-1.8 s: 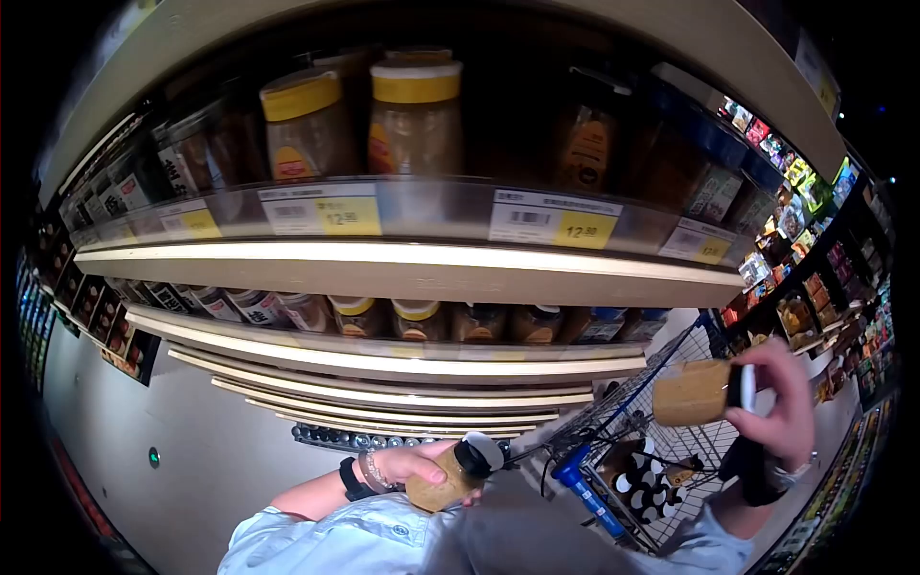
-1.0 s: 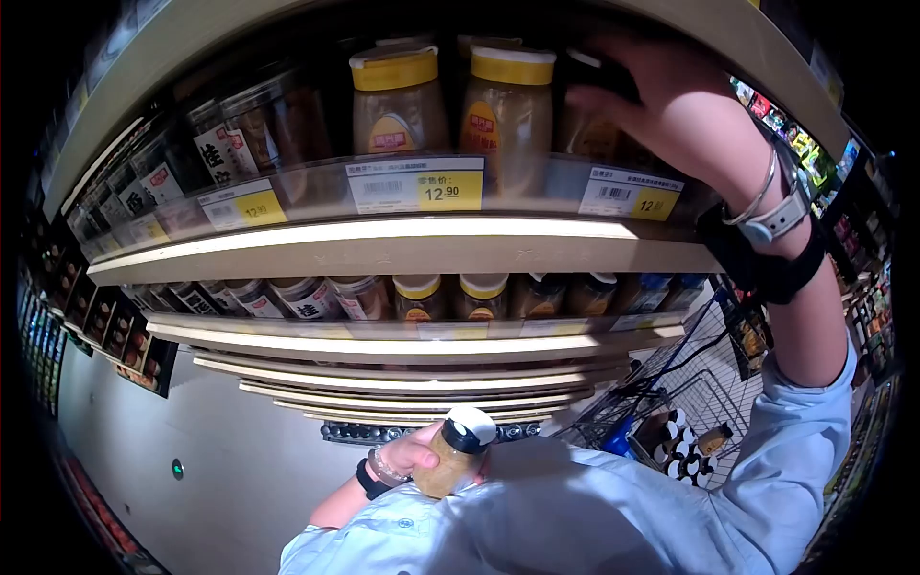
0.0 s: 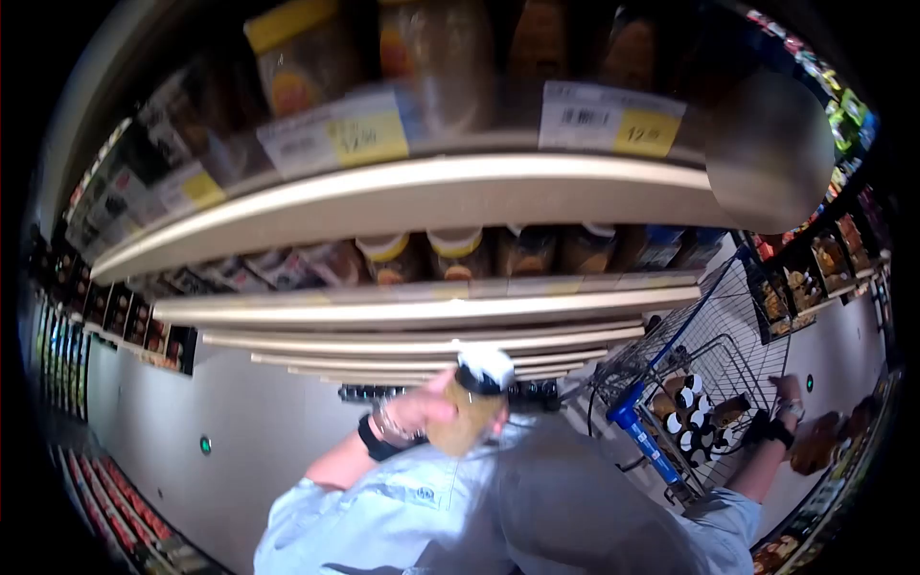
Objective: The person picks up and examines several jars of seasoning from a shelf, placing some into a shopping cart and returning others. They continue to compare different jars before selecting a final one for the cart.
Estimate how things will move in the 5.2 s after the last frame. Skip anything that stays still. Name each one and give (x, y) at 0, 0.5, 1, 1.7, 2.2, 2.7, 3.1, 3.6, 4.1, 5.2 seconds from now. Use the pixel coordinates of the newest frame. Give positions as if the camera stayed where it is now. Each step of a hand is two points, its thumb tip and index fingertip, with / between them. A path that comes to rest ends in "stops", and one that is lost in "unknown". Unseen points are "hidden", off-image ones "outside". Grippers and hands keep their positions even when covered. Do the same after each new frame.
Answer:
seasoning jar with black and white lid: (470, 400) (465, 371) (397, 405) (472, 363) (430, 343) (407, 360) (407, 364) (414, 365) hidden (520, 399)
seasoning jar with black and white lid: hidden hidden hidden (789, 365) (796, 290) (733, 48) (665, 29) (657, 34) (648, 38) hidden
left hand: (448, 412)/(508, 379) (462, 391)/(485, 323) (326, 421)/(444, 371) (484, 366)/(485, 308) (453, 353)/(442, 301) (420, 371)/(414, 317) (423, 379)/(416, 324) (427, 378)/(419, 325) unknown
right hand: (769, 372)/(775, 382) (732, 390)/(747, 393) (757, 388)/(767, 394) (800, 350)/(818, 341) (853, 362)/(859, 334) unknown

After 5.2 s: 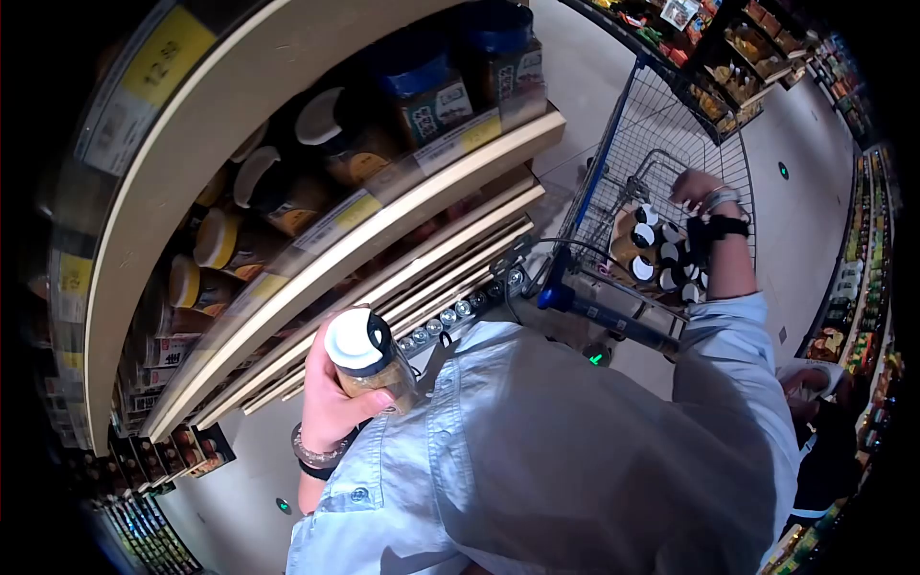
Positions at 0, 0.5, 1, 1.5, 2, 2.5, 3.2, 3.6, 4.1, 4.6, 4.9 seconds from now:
seasoning jar with black and white lid: (371, 362) (377, 363) (359, 373) (319, 400) (303, 409) (304, 400) (304, 386) (315, 384) (386, 380) (402, 374) (385, 376)
seasoning jar with black and white lid: hidden hidden (673, 138) hidden hidden (86, 83) (120, 59) stops
left hand: (395, 396)/(356, 309) (411, 390)/(368, 314) (387, 399)/(356, 320) (344, 429)/(316, 351) (324, 434)/(298, 366) (326, 424)/(303, 360) (324, 412)/(305, 347) (340, 411)/(318, 343) (407, 419)/(392, 338) (429, 412)/(410, 338) (412, 411)/(390, 336)
right hand: (670, 197)/(675, 193) (631, 212)/(646, 199) (701, 157)/(696, 92) unknown

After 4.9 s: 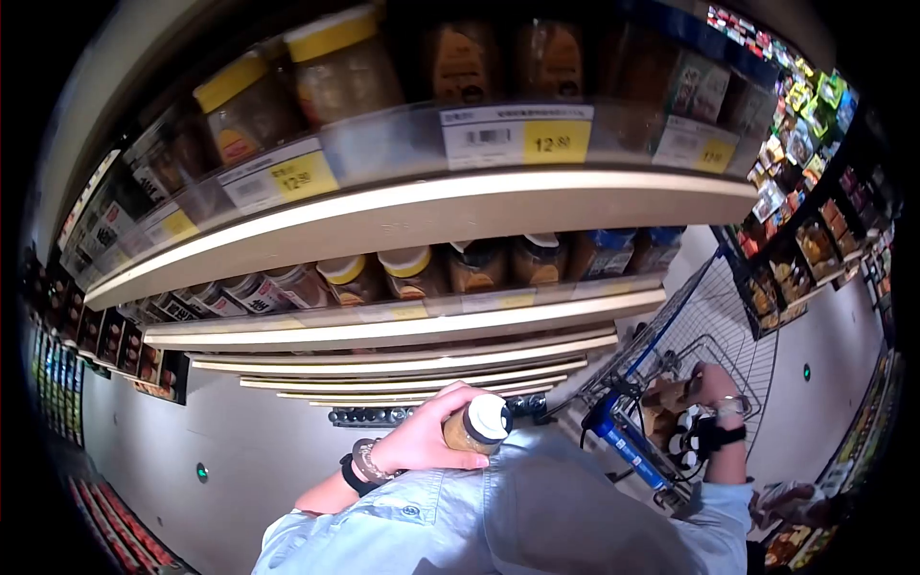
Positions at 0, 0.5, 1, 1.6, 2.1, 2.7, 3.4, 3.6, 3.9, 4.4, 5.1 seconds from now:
seasoning jar with black and white lid: (476, 427) (435, 429) (390, 433) (378, 439) (432, 446) (499, 460) (474, 451) (452, 447) (400, 445) (358, 447) (363, 430)
seasoning jar with black and white lid: hidden (790, 109) (555, 32) (570, 56) (574, 64) (574, 64) (574, 64) (574, 64) (574, 64) (574, 64) (570, 57)
seasoning jar with black and white lid: hidden hidden hidden hidden hidden hidden (733, 340) (761, 219) (520, 22) (448, 52) (461, 51)
left hand: (486, 461)/(494, 399) (448, 465)/(455, 397) (404, 464)/(404, 401) (392, 469)/(391, 406) (443, 477)/(453, 417) (508, 489)/(516, 437) (481, 485)/(493, 426) (457, 484)/(474, 425) (409, 480)/(422, 424) (369, 478)/(374, 423) (371, 464)/(382, 408)

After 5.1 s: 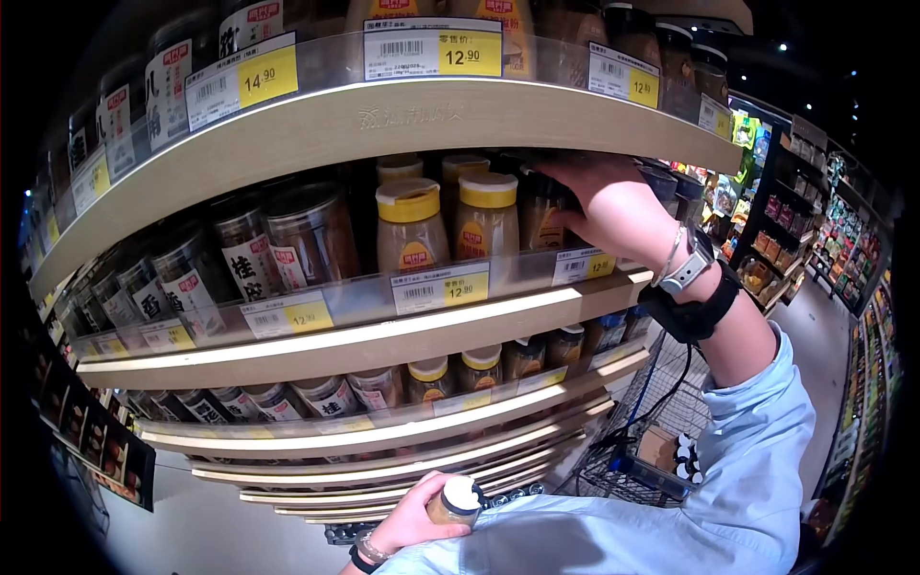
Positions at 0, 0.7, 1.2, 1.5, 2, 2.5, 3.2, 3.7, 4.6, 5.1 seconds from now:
seasoning jar with black and white lid: (454, 503) (456, 488) (472, 481) (490, 482) (546, 479) (609, 475) (629, 483) (627, 486) (595, 482) (575, 470)
seasoning jar with black and white lid: (603, 213) (602, 210) (588, 208) (578, 207) stops
seasoning jar with black and white lid: hidden hidden hidden hidden hidden hidden hidden hidden (710, 416) (698, 276)
left hand: (471, 529)/(466, 482) (468, 514)/(469, 470) (484, 504)/(484, 463) (503, 506)/(503, 463) (554, 507)/(562, 462) (613, 498)/(623, 461) (636, 500)/(636, 465) (637, 503)/(635, 469) (600, 503)/(607, 470) (576, 496)/(596, 461)
right hand: (559, 213)/(538, 160) (627, 220)/(614, 173) (610, 201)/(597, 166) (610, 190)/(588, 162) (797, 107)/(795, 112) (789, 272)/(787, 261) (680, 419)/(689, 415) (661, 447)/(668, 437) (708, 417)/(711, 397) (715, 302)/(735, 231)

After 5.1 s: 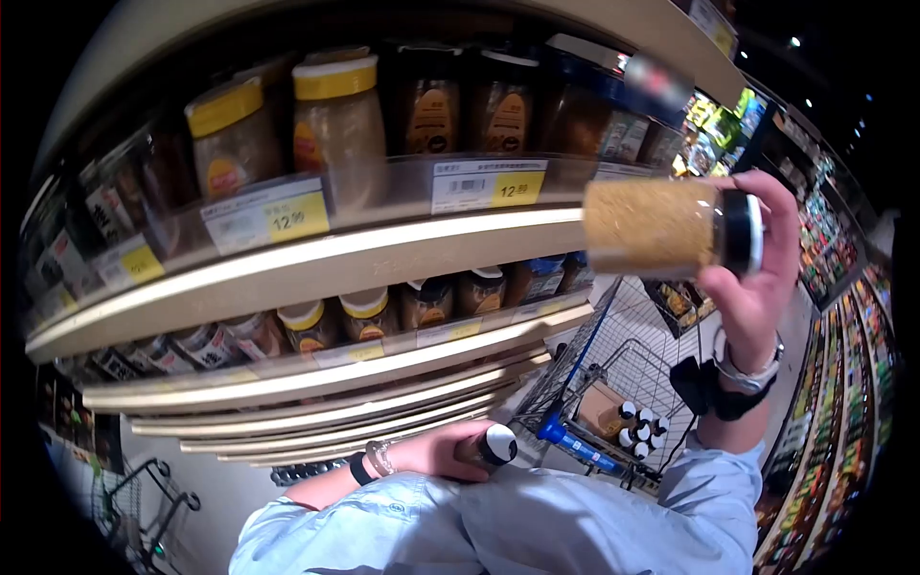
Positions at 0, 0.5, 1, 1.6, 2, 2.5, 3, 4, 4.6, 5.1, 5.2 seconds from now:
seasoning jar with black and white lid: (486, 447) (485, 444) (511, 453) (426, 414) (404, 447) (385, 444) (392, 473) (416, 468) (432, 440) (459, 429) (464, 427)
seasoning jar with black and white lid: (671, 229) (751, 336) (840, 357) (570, 193) (438, 287) (408, 289) (559, 95) (514, 110) stops
left hand: (485, 479)/(512, 438) (482, 471)/(507, 431) (502, 479)/(532, 437) (434, 462)/(450, 378) (400, 532)/(419, 381) (378, 523)/(396, 351) (409, 533)/(413, 415) (428, 526)/(439, 417) (438, 492)/(453, 402) unknown
right hand: (693, 276)/(737, 174) (757, 350)/(782, 312) (859, 371)/(884, 325) (582, 183)/(631, 57) (398, 275)/(467, 140) (388, 362)/(400, 185) (552, 139)/(577, 30) (542, 114)/(525, 50) (676, 343)/(680, 342) (631, 408)/(642, 404) (627, 408)/(638, 404)

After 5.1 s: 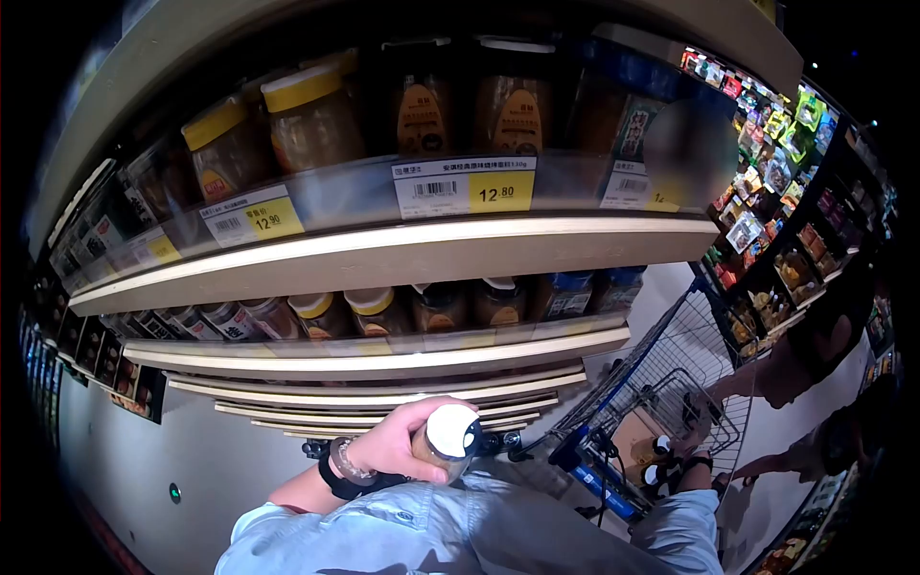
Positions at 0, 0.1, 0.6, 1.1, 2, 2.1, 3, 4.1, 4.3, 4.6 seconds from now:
seasoning jar with black and white lid: (442, 441) (448, 440) (452, 433) (437, 430) (351, 439) (345, 437) (332, 439) (337, 432) stops
seasoning jar with black and white lid: hidden hidden hidden (680, 433) (442, 89) (433, 87) (430, 108) (417, 104) stops
right hand: (669, 443)/(681, 440) (666, 442)/(678, 438) (646, 451)/(655, 430) (694, 425)/(704, 405) (497, 139)/outside (480, 130)/outside (472, 143)/(465, 41) (416, 140)/(401, 33) (418, 139)/(404, 34) (422, 133)/(399, 30)

